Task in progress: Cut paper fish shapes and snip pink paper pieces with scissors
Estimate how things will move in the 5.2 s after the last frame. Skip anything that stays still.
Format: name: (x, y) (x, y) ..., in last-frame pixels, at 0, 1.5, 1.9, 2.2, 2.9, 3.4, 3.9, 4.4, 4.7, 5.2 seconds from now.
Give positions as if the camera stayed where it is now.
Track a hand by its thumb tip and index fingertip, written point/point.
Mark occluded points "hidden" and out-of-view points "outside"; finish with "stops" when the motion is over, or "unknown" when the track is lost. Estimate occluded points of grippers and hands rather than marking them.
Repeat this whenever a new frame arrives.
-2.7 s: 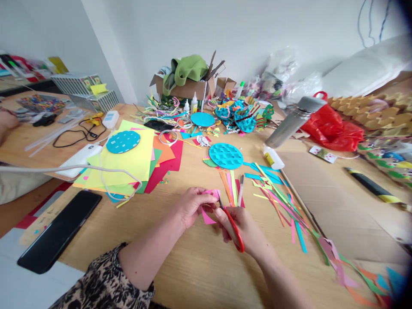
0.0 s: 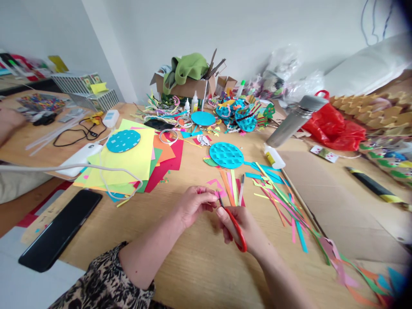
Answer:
pink paper piece: (217, 191) (217, 192) (217, 196) (216, 197) (210, 179) (221, 193) stops
left hand: (218, 199)/(215, 201) (221, 201)/(216, 200) (220, 203)/(216, 202) (219, 204)/(215, 204) (206, 183)/(198, 172) (221, 197)/(218, 197) stops
right hand: (214, 208)/(221, 230) (216, 209)/(223, 232) (216, 214)/(227, 234) (215, 217)/(228, 236) (224, 201)/(221, 229) (218, 202)/(217, 226) (214, 205)/(217, 226) (216, 207)/(221, 227) stops

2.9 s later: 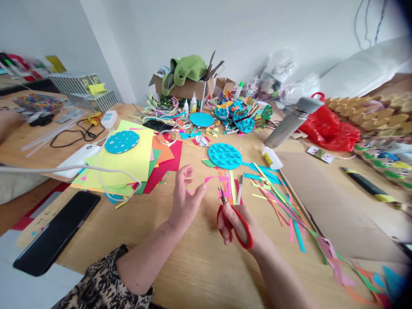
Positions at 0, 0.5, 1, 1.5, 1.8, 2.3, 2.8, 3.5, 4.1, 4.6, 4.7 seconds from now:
pink paper piece: (209, 180) (219, 194) (218, 193) (217, 195) stops
left hand: (205, 184)/(197, 173) (220, 198)/(217, 198) (220, 198)/(217, 197) (221, 199)/(217, 200) (220, 199)/(216, 199) (219, 199)/(217, 198) (218, 198)/(215, 197) (219, 200)/(217, 200) stops
right hand: (223, 202)/(220, 230) (217, 203)/(216, 227) (213, 205)/(216, 227) (215, 208)/(220, 228) (215, 208)/(222, 229) (215, 210)/(223, 230) (213, 211)/(223, 231) stops

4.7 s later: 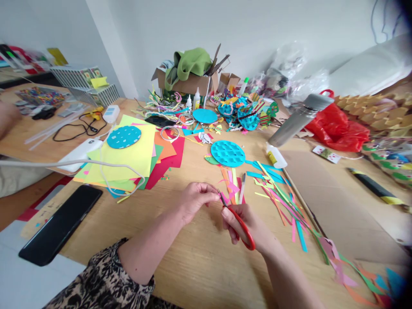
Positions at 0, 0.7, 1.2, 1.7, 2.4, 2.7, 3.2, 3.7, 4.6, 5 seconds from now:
red-handled scissors: (238, 221) (236, 220) (236, 220) (236, 221) (236, 220) (236, 220) (236, 221) (236, 221) (236, 220) (244, 207)
left hand: (221, 198)/(219, 198) (222, 197)/(219, 197) (222, 198)/(219, 199) (222, 199)/(219, 200) (223, 199)/(219, 199) (221, 197)/(218, 198) (221, 199)/(218, 199) (221, 197)/(218, 197) (219, 195)/(216, 195) (215, 188)/(212, 188)
right hand: (217, 211)/(227, 231) (214, 210)/(225, 229) (215, 213)/(225, 230) (215, 213)/(226, 231) (214, 214)/(226, 230) (214, 214)/(226, 229) (214, 214)/(227, 229) (214, 214)/(227, 228) (214, 213)/(228, 228) (220, 200)/(231, 207)

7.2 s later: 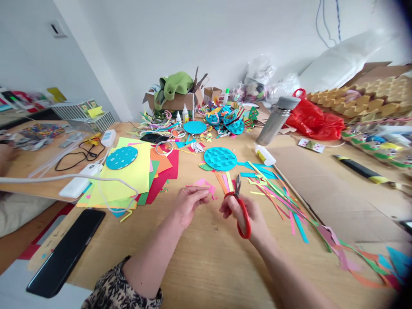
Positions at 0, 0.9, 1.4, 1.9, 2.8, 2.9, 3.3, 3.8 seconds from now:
red-handled scissors: (239, 209) (226, 220) stops
pink paper piece: (207, 187) (207, 188) (208, 189) (209, 191) (212, 192) (213, 192) stops
left hand: (212, 192)/(210, 191) (214, 192)/(211, 195) (212, 191)/(212, 194) (215, 196)/(213, 198) stops
right hand: (225, 197)/(223, 212) (206, 209)/(217, 230) (208, 208)/(219, 229) stops

